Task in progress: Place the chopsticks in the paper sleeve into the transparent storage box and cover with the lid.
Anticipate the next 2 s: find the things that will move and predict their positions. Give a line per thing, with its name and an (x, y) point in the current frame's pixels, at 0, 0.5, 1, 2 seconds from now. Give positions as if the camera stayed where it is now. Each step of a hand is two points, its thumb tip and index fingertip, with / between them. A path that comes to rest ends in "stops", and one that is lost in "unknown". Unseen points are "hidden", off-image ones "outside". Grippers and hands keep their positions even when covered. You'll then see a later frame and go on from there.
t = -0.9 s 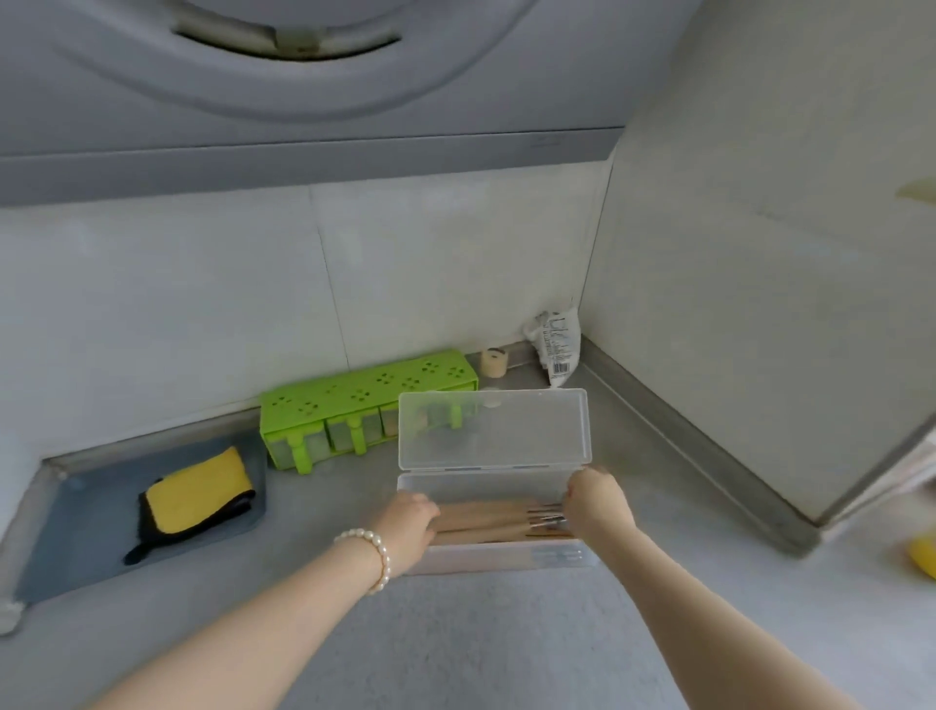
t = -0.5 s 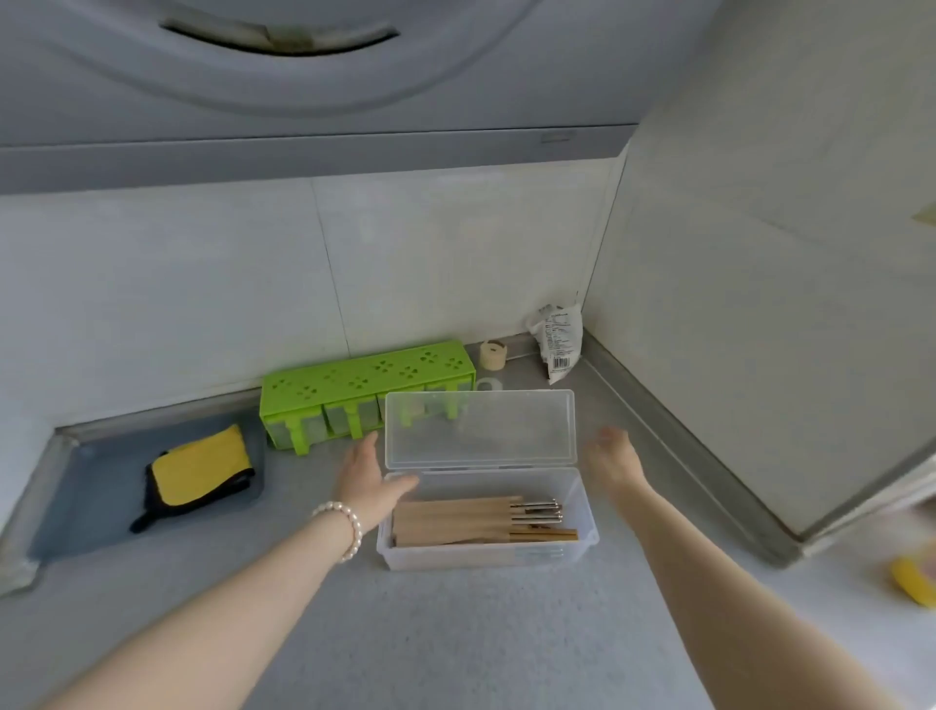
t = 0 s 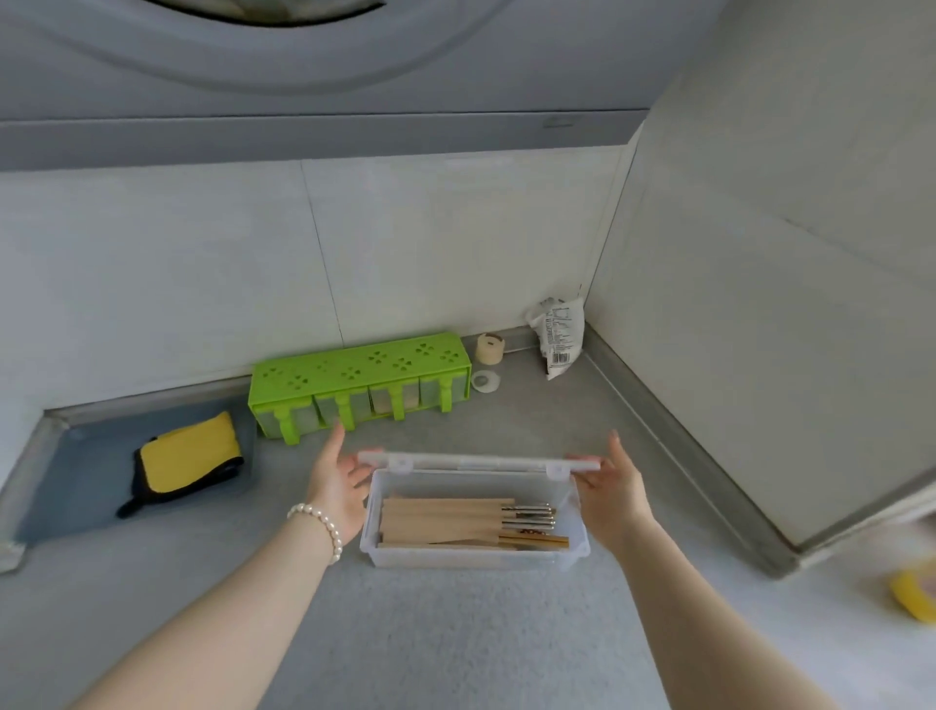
transparent storage box lid: (478, 463) (475, 513) (474, 513) (427, 542)
left hand: (356, 427)/(387, 452) (419, 539)/(425, 477) (414, 558)/(428, 489) (378, 588)/(369, 576)
right hand: (599, 439)/(567, 465) (546, 533)/(537, 489) (547, 552)/(540, 496) (486, 596)/(511, 525)

